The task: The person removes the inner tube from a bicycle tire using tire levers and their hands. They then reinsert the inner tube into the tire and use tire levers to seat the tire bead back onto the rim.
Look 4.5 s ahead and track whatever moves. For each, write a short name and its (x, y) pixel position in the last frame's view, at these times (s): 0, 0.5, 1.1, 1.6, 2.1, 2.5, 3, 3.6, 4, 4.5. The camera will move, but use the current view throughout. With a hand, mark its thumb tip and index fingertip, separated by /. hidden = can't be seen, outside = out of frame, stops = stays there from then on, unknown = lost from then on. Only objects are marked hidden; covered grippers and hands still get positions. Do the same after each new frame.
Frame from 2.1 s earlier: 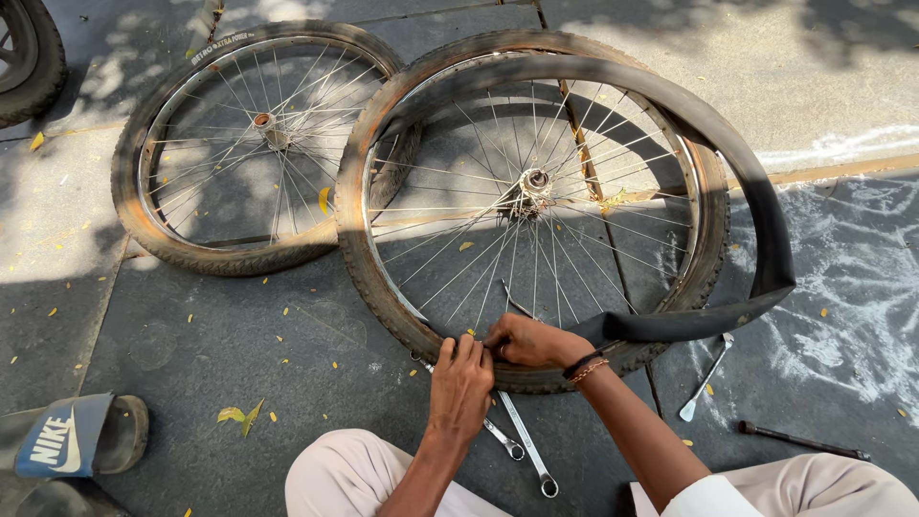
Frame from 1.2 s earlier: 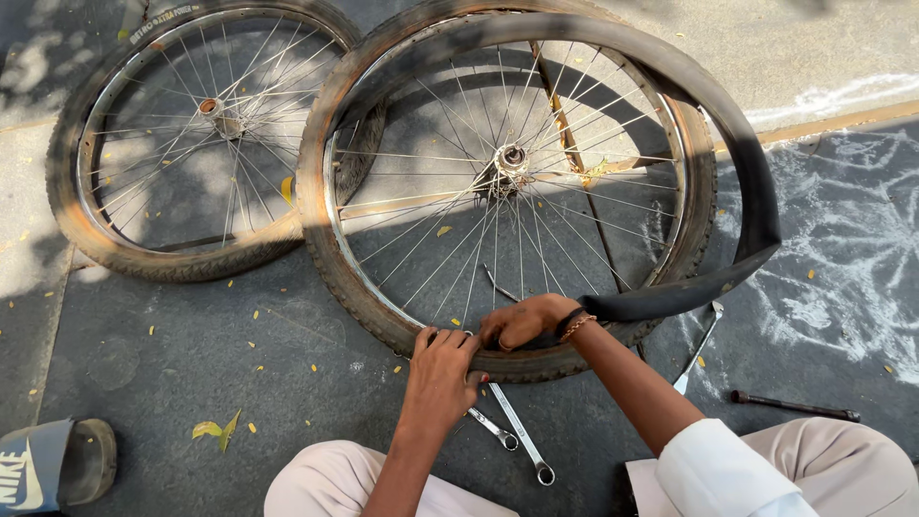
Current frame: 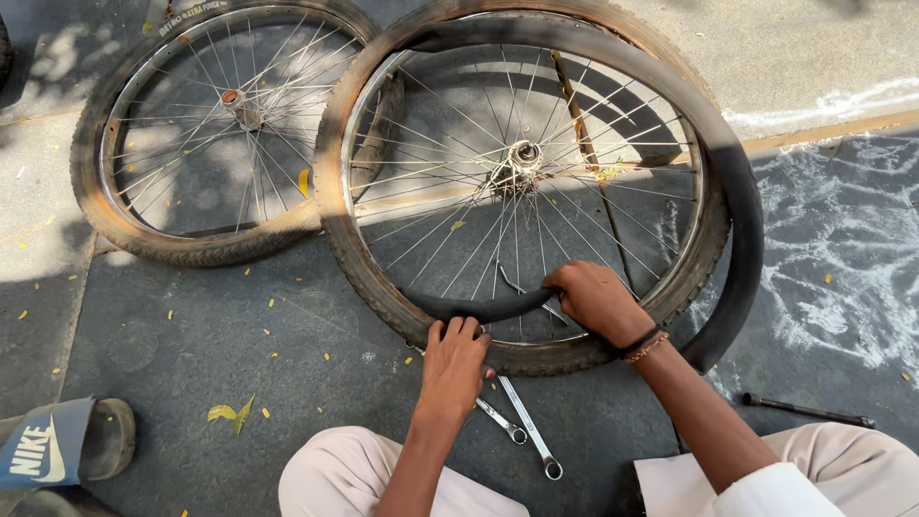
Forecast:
black rubber inner tube: (737, 175) (734, 179) (756, 183) (761, 177) (736, 195) (709, 217) (707, 209) (708, 210) (712, 216) (709, 207)
left hand: (488, 366)/(487, 338) (474, 365)/(482, 340) (474, 366)/(483, 343) (492, 383)/(493, 340) (426, 354)/(431, 305) (454, 326)/(450, 318) (455, 361)/(465, 329) (459, 356)/(468, 337) (463, 363)/(469, 328) (435, 350)/(442, 316)
right hand: (561, 293)/(546, 282) (494, 331)/(479, 317) (504, 346)/(494, 341) (580, 359)/(544, 335) (573, 394)/(562, 337) (566, 362)/(562, 341) (569, 326)/(557, 290) (491, 338)/(469, 337) (494, 340)/(477, 344) (601, 395)/(599, 316)

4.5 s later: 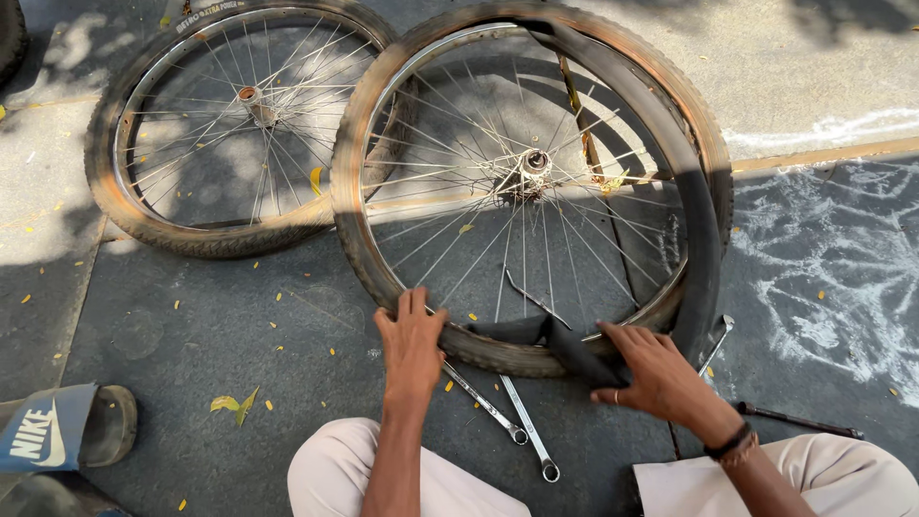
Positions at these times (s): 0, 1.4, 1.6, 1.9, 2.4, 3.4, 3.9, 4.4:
black rubber inner tube: (699, 218) (700, 229) (700, 229) (700, 232) (702, 238) (676, 260) (679, 268) (681, 267)
left hand: (434, 351)/(442, 317) (480, 369)/(490, 352) (480, 372)/(490, 350) (479, 373)/(488, 351) (499, 390)/(493, 350) (469, 348)/(461, 323) (461, 361)/(469, 345) (466, 360)/(469, 351)
right hand: (595, 397)/(594, 321) (512, 327)/(502, 310) (516, 338)/(502, 327) (525, 347)/(507, 352) (535, 357)/(516, 361) (594, 333)/(604, 329) (492, 334)/(482, 304) (494, 344)/(479, 342)

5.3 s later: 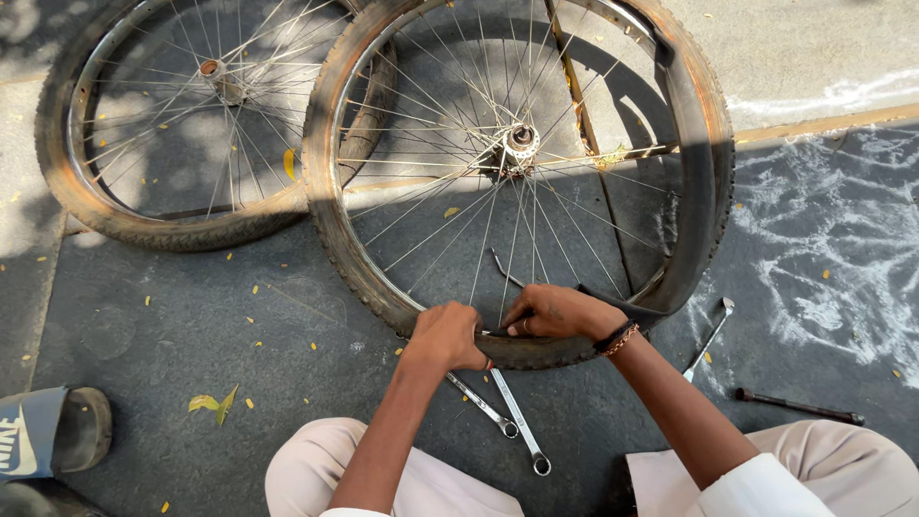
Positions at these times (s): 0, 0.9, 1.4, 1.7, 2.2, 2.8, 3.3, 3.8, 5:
black rubber inner tube: (692, 244) (674, 265) (665, 279) (671, 275) (670, 273) (672, 274) (667, 277) (575, 313) (627, 306)
left hand: (485, 366)/(471, 339) (461, 349)/(459, 316) (452, 346)/(462, 323) (455, 342)/(464, 326) (454, 352)/(462, 329) (456, 350)/(459, 324) (489, 364)/(479, 320) (387, 314)/(384, 270) (471, 352)/(478, 328)
right hand: (517, 332)/(506, 327) (592, 326)/(588, 311) (485, 318)/(480, 288) (480, 326)/(465, 311) (482, 332)/(455, 316) (479, 350)/(471, 333) (540, 329)/(533, 296) (598, 328)/(592, 308) (501, 323)/(481, 318)

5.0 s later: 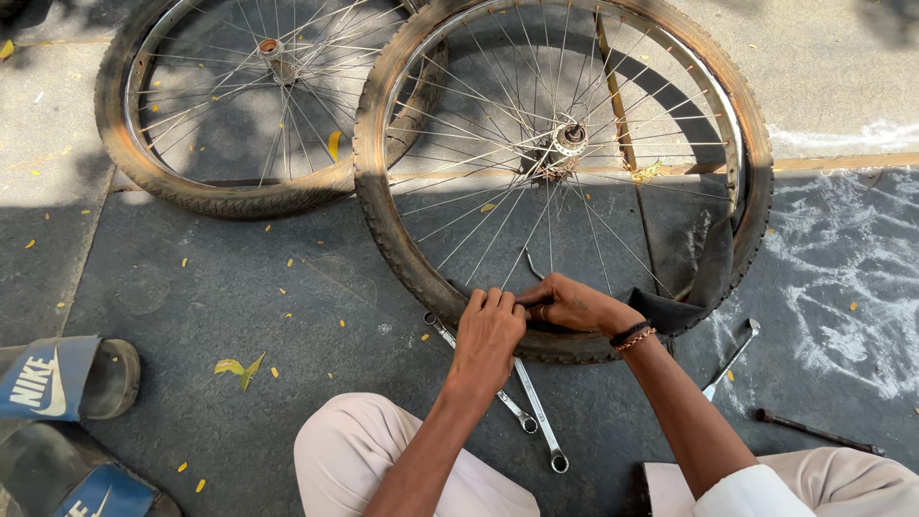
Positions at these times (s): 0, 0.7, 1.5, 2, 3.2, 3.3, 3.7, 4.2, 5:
black rubber inner tube: (665, 310) (699, 303) (593, 330) (529, 315) (646, 300) (642, 300) (634, 294) (630, 295) (545, 302)
left hand: (502, 343)/(512, 319) (509, 355)/(515, 327) (438, 308)/(449, 281) (481, 332)/(487, 303) (529, 362)/(537, 336) (527, 361)/(536, 341) (533, 366)/(540, 347) (496, 334)/(484, 307) (456, 255)/(446, 250)
right hand: (532, 317)/(512, 311) (539, 305)/(533, 299) (555, 502)/(541, 453) (571, 340)/(573, 329) (535, 317)/(505, 319) (533, 317)/(508, 320) (517, 326)/(501, 324) (518, 326)/(497, 338) (581, 322)/(591, 289)

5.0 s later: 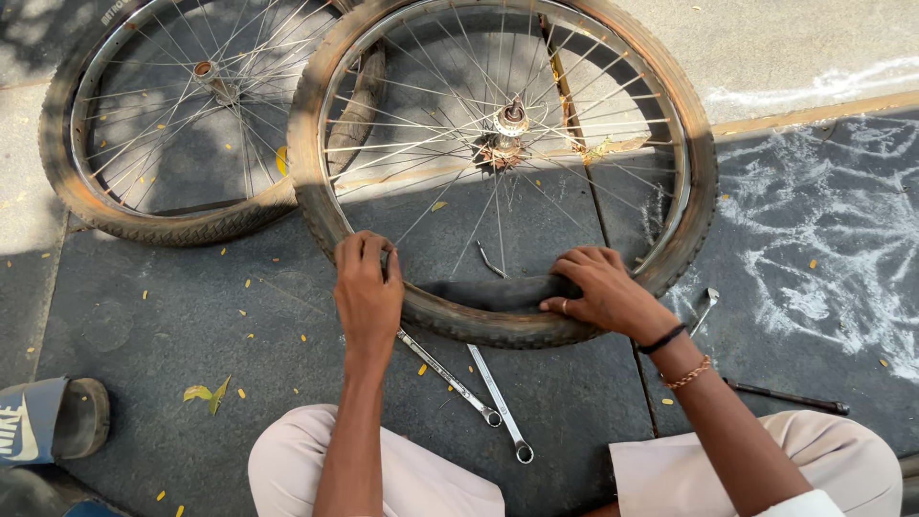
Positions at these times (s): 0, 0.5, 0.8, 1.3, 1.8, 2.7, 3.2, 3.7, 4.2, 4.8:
black rubber inner tube: (510, 293) (490, 302) (482, 306) (474, 314) (504, 310) (565, 302) (575, 307) (611, 287) (603, 282) (603, 284)
left hand: (406, 256)/(396, 253) (486, 344)/(477, 315) (462, 336)/(467, 322) (482, 344)/(464, 303) (487, 342)/(465, 293) (445, 339)/(444, 302) (455, 340)/(454, 309) (520, 353)/(515, 323) (510, 336)/(522, 310) (513, 324)/(508, 318)
right hand: (546, 309)/(556, 275) (501, 324)/(504, 290) (486, 318)/(485, 316) (483, 317)/(498, 326) (491, 313)/(499, 319) (466, 353)/(481, 333) (472, 361)/(493, 333) (548, 364)/(546, 321) (547, 363)/(538, 317) (538, 368)/(530, 320)

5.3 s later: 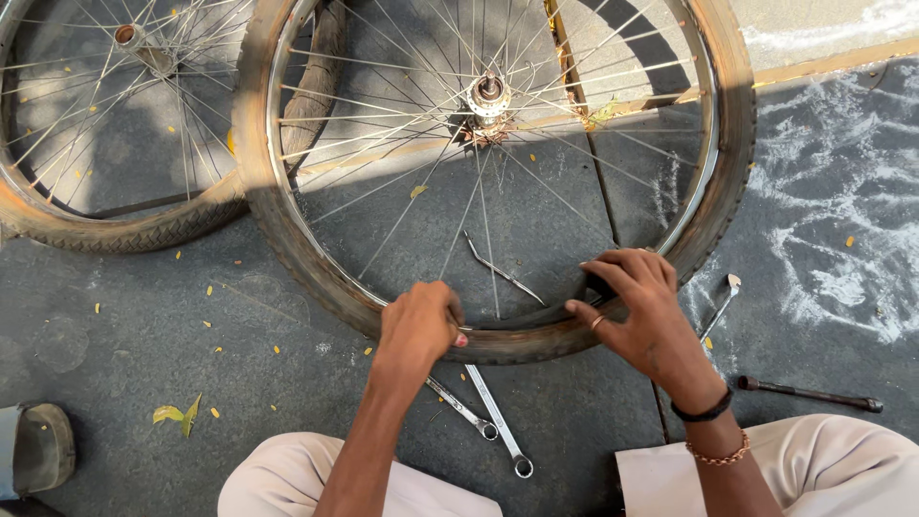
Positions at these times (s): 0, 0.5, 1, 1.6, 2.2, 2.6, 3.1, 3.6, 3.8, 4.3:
black rubber inner tube: (589, 290) (519, 304) (510, 311) (508, 312) (520, 323) (517, 324) hidden hidden hidden hidden
left hand: (464, 334)/(458, 319) (488, 358)/(494, 336) (488, 355)/(499, 340) (490, 360)/(497, 336) (492, 357)/(499, 343) (489, 360)/(498, 345) (478, 362)/(483, 337) (463, 362)/(470, 347) (463, 362)/(471, 349) (476, 366)/(478, 348)
right hand: (567, 314)/(581, 267) (536, 322)/(537, 280) (508, 316)/(513, 297) (512, 324)/(509, 326) (533, 327)/(527, 318) (546, 331)/(561, 327) (505, 329)/(493, 311) (514, 335)/(506, 351) (515, 335)/(507, 348) (520, 330)/(506, 323)

